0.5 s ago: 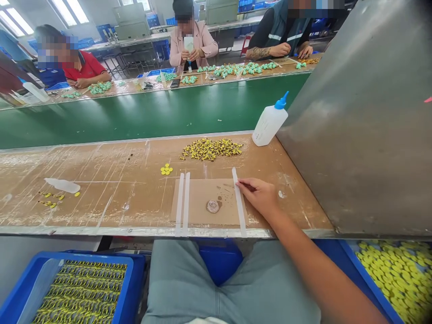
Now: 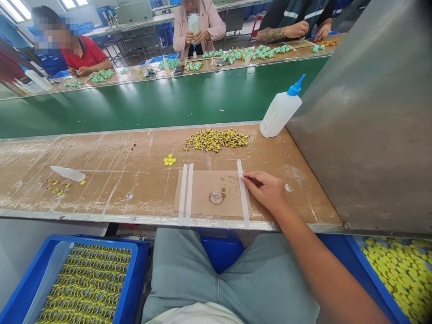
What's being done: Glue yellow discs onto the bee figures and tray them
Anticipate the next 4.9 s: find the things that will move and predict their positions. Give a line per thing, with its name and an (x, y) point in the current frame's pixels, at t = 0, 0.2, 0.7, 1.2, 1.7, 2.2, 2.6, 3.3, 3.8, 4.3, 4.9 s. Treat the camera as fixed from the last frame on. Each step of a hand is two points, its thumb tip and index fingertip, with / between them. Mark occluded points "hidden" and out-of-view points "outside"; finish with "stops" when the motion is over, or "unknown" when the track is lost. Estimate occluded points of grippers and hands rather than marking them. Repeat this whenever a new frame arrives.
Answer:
yellow disc: hidden hidden (216, 272) (182, 195) (180, 194) (181, 193) (181, 194) (185, 200) (206, 210) stops
yellow and black bee figure: (241, 177) (240, 179) (217, 191) (214, 194) (213, 194) (215, 191) (212, 193) (222, 189) (214, 209) (211, 210) (208, 211)
right hand: (244, 178)/(242, 176) (243, 180)/(243, 178) (219, 193)/(218, 190) (218, 194)/(216, 191) (217, 194)/(215, 191) (220, 193)/(215, 189) (218, 195)/(210, 191) (226, 189)/(228, 185) (221, 209)/(221, 206) (217, 212)/(215, 209) (215, 212)/(213, 209)

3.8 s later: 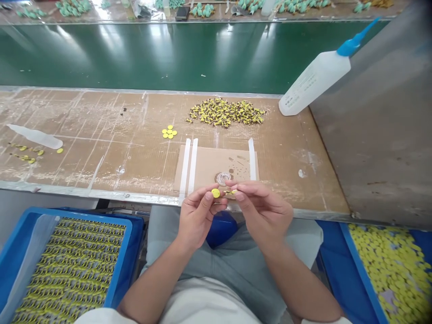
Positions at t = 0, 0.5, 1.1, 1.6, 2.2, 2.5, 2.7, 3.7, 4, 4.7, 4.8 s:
yellow disc: (215, 193) (216, 194) (216, 194) (215, 195) (214, 196) (215, 197) (216, 197) (226, 210) (226, 213) (233, 243) (235, 246)
yellow and black bee figure: (229, 193) (225, 194) (221, 194) (219, 195) (217, 195) (219, 194) (221, 193) (233, 205) (232, 208) (240, 234) (242, 238)
left hand: (212, 193)/(216, 186) (213, 194)/(217, 185) (214, 194)/(216, 186) (214, 195)/(215, 188) (214, 196)/(214, 189) (215, 196)/(217, 190) (217, 196)/(218, 193) (226, 208)/(224, 202) (228, 211)/(224, 206) (236, 252)/(209, 218) (239, 259)/(210, 228)
right hand: (237, 193)/(239, 190) (232, 196)/(232, 193) (229, 196)/(229, 193) (227, 198)/(227, 196) (224, 199)/(224, 196) (225, 194)/(222, 193) (225, 194)/(223, 190) (236, 206)/(239, 202) (235, 209)/(239, 205) (239, 238)/(249, 229) (242, 244)/(252, 233)

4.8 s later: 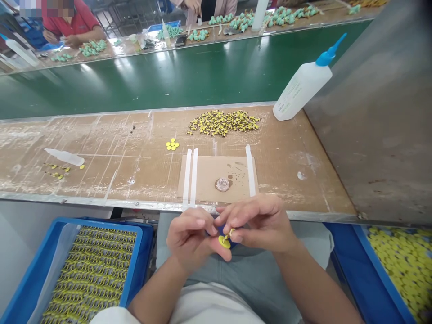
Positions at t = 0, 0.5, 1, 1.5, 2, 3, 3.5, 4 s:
yellow disc: (224, 242) (230, 256) (226, 247) (225, 242) (225, 235) (227, 247) (218, 258) (218, 262)
yellow and black bee figure: (229, 234) (230, 243) (225, 235) (223, 230) (225, 223) (228, 234) (221, 246) (222, 252)
left hand: (229, 254)/(202, 226) (227, 262)/(216, 249) (225, 253)/(204, 225) (223, 248)/(197, 216) (219, 238)/(200, 207) (220, 250)/(199, 208) (217, 256)/(191, 205) (218, 262)/(198, 225)
right hand: (231, 240)/(235, 229) (231, 252)/(231, 233) (223, 242)/(225, 228) (228, 240)/(228, 216) (238, 235)/(235, 239) (238, 246)/(238, 253) (223, 240)/(219, 232) (219, 256)/(220, 245)

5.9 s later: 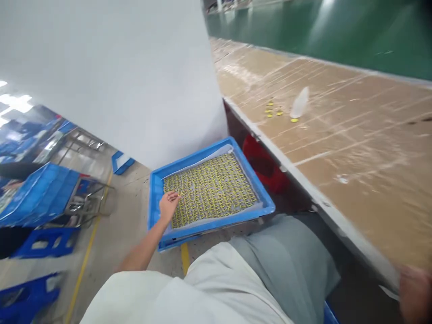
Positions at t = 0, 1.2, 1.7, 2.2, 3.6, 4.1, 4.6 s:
left hand: (184, 195)/(180, 193) (166, 203)/(163, 204) (275, 179)/(279, 173) outside unknown

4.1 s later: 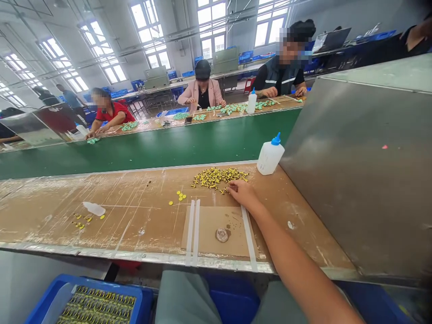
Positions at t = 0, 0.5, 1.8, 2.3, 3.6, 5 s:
yellow disc: hidden hidden (199, 267) (194, 229) (192, 227) (204, 244)
yellow and black bee figure: (228, 187) (226, 189) (235, 191) (226, 227) (219, 230) (209, 243)
right hand: (227, 188)/(228, 186) (227, 188)/(229, 190) (232, 189)/(237, 188) (226, 227)/(228, 222) (224, 232)/(220, 229) (214, 245)/(212, 240)

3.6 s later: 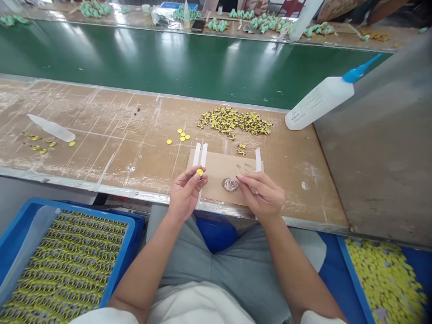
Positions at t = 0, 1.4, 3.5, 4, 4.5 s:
yellow disc: (200, 172) (220, 194) (219, 205) (220, 208) (221, 210)
yellow and black bee figure: (235, 179) (232, 194) hidden hidden hidden
left hand: (200, 175)/(200, 168) (219, 195)/(221, 187) (221, 213)/(222, 198) unknown
right hand: (240, 182)/(239, 179) (238, 196)/(240, 192) unknown

